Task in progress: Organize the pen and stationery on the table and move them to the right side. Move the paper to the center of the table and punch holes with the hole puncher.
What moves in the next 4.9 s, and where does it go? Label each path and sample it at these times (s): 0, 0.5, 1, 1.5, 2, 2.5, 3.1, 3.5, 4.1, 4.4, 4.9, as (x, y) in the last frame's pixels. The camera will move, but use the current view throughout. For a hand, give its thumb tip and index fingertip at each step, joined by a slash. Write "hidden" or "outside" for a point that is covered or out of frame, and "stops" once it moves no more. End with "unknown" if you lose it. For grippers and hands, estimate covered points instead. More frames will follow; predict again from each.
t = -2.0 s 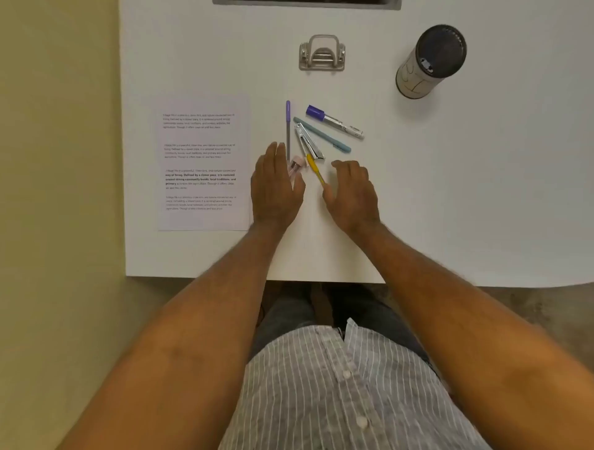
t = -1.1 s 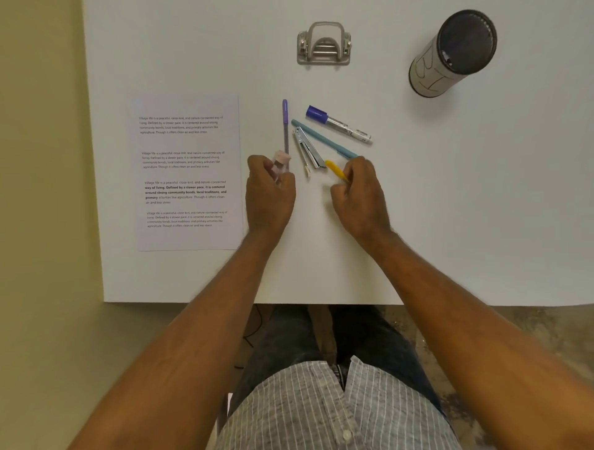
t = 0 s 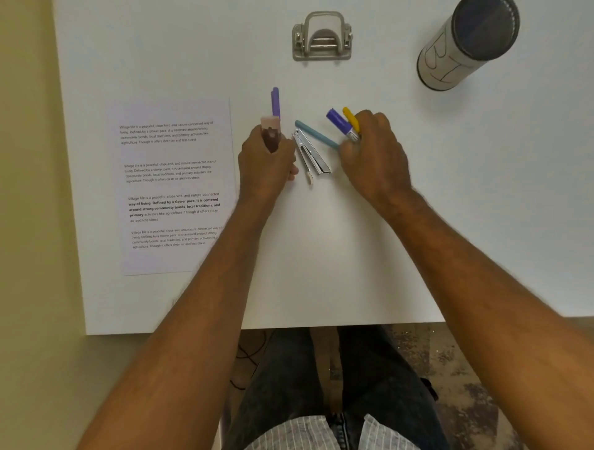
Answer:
purple pen: (276, 109) (326, 154) (377, 134) (492, 92) (501, 97) (496, 111) (489, 142) (495, 142) stops
teal pen: (321, 137) (365, 121) (443, 124) (539, 84) (530, 94) (525, 97) (522, 98) (528, 99) (521, 111) stops
white marker with blue cap: (347, 129) (378, 149) (447, 157) (533, 116) (538, 108) (536, 109) (531, 110) (538, 111) (531, 121) stops
pen with yellow cap: (353, 121) (385, 142) (454, 151) (542, 110) (546, 106) (546, 104) (541, 105) (549, 103) (538, 125) stops
small silver stapler: (311, 156) (321, 167) (383, 144) (513, 102) (516, 112) (513, 113) (507, 112) stops
pink pencil sharpener: (270, 133) (309, 162) (357, 145) (491, 108) (492, 96) (491, 99) (489, 100) (493, 101) (471, 107) stops
left hand: (286, 141)/(285, 140) (289, 165)/(319, 141) (365, 155)/(359, 151) (511, 111)/(490, 117) (508, 97)/(483, 107) (513, 107)/(477, 101) (505, 108)/(472, 100) (509, 117)/(478, 105) (400, 168)/(381, 141) (304, 170)/(286, 144) (186, 184)/(159, 162)
right hand: (349, 140)/(356, 132) (376, 159)/(385, 156) (439, 167)/(444, 170) (521, 125)/(531, 115) (528, 113)/(541, 107) (526, 116)/(549, 98) (521, 117)/(550, 93) (518, 123)/(550, 99) (439, 154)/(468, 125) (358, 156)/(382, 125) (228, 151)/(244, 113)

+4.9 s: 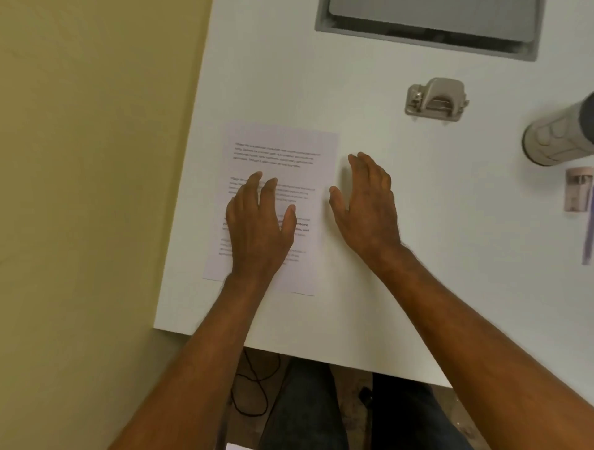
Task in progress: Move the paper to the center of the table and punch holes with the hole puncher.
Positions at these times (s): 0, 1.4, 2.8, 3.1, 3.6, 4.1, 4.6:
printed lilac paper sheets: (274, 206) (277, 209) (403, 189) (413, 198) (424, 195) (428, 196) (420, 191)
left hand: (288, 207)/(266, 182) (273, 205)/(237, 179) (334, 194)/(325, 189) (351, 191)/(358, 181) (368, 180)/(377, 170) (363, 165)/(363, 174) (452, 74)/(446, 74)
right hand: (334, 185)/(356, 154) (308, 145)/(323, 133) (485, 222)/(488, 214) (497, 235)/(498, 228) (471, 236)/(471, 227) (432, 229)/(435, 223) (423, 218)/(429, 213)

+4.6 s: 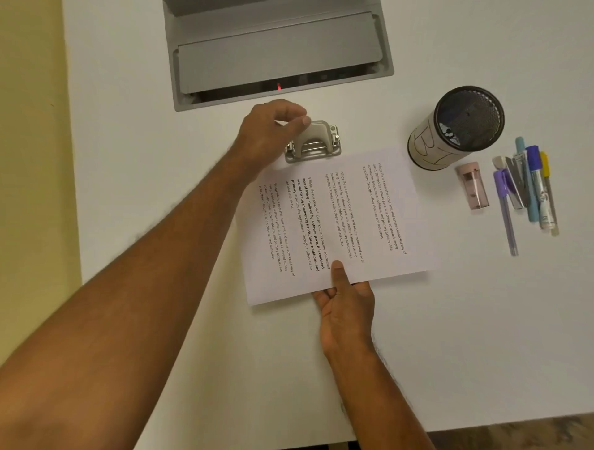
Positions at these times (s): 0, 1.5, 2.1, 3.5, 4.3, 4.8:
printed lilac paper sheets: (334, 226) (327, 201) (327, 201) (328, 202) (327, 251) (318, 278)
left hand: (306, 119)/(305, 118) (313, 121)/(313, 126) (317, 123)/(303, 129) (313, 119)/(306, 138) (260, 174)/(259, 173) (253, 287)/(254, 276)
right hand: (334, 264)/(342, 253) (326, 239)/(332, 234) (326, 239)/(335, 232) (323, 243)/(331, 237) (332, 291)/(336, 278) (332, 319)/(335, 299)

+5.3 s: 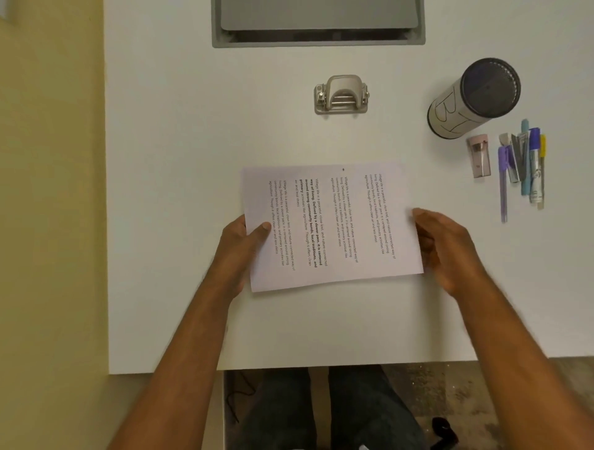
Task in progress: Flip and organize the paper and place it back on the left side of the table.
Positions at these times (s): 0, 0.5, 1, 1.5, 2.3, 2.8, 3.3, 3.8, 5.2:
printed lilac paper sheets: (331, 225) (346, 183) (363, 203) (359, 192) (368, 186) (367, 196) (366, 178) (367, 178) (321, 75)
left hand: (266, 222)/(270, 211) (267, 196)/(271, 183) (276, 217)/(284, 199) (275, 211)/(272, 186) (271, 203)/(280, 184) (273, 202)/(286, 192) (280, 192)/(284, 172) (275, 193)/(278, 177) (240, 118)/(244, 95)
right hand: (414, 215)/(406, 214) (429, 184)/(426, 175) (435, 207)/(437, 185) (437, 203)/(456, 178) (444, 196)/(467, 169) (426, 206)/(436, 186) (424, 192)/(438, 172) (429, 185)/(442, 166) (375, 130)/(386, 100)

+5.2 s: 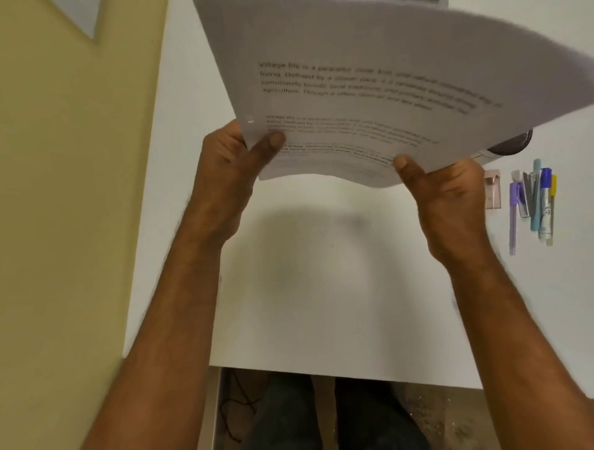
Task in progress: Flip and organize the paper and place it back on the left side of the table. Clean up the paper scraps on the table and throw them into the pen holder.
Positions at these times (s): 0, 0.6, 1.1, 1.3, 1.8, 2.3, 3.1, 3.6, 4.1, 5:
printed lilac paper sheets: (353, 107) (339, 162) (335, 152) (303, 126) (220, 219) (212, 217) (203, 217) stops
left hand: (279, 137)/(286, 118) (274, 184)/(273, 164) (272, 173)/(269, 159) (238, 167)/(238, 153) (168, 210)/(167, 222) (162, 211)/(157, 208) (168, 219)/(153, 204) (180, 217)/(164, 197) (334, 243)/(311, 213) (326, 211)/(309, 182)
right hand: (396, 157)/(408, 134) (372, 177)/(378, 157) (368, 168)/(370, 150) (357, 162)/(355, 146) (262, 224)/(262, 233) (250, 225)/(254, 206) (250, 226)/(252, 203) (274, 220)/(274, 201) (396, 209)/(414, 187) (351, 202)/(353, 171)

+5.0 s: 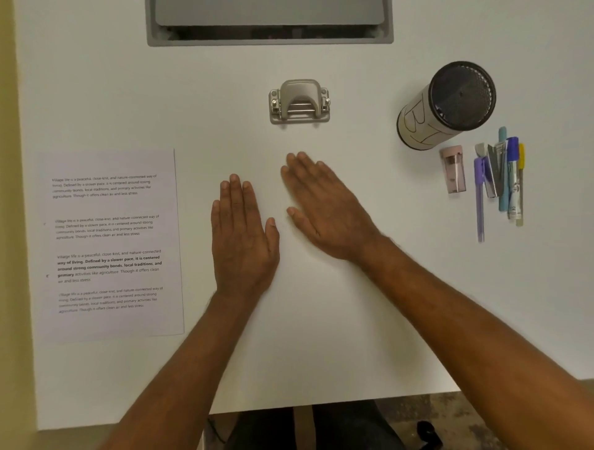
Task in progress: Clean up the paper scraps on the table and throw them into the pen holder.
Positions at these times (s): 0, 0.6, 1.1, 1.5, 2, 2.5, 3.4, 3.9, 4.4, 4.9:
tiny paper scraps: hidden hidden (289, 212) (288, 212) (288, 212) hidden hidden (300, 234) (317, 224) (457, 117)
left hand: (264, 218)/(239, 185) (311, 210)/(306, 172) (251, 222)/(235, 187) (248, 221)/(233, 187) (243, 220)/(232, 188) (245, 221)/(232, 188) (258, 220)/(238, 186) (264, 219)/(245, 184) (275, 215)/(263, 177) (276, 217)/(264, 179)
right hand: (293, 204)/(291, 165) (349, 230)/(360, 197) (305, 226)/(315, 191) (284, 264)/(330, 219) (275, 238)/(311, 195) (304, 195)/(321, 162) (312, 239)/(289, 217) (330, 240)/(311, 242) (322, 225)/(318, 220) (467, 117)/(470, 99)

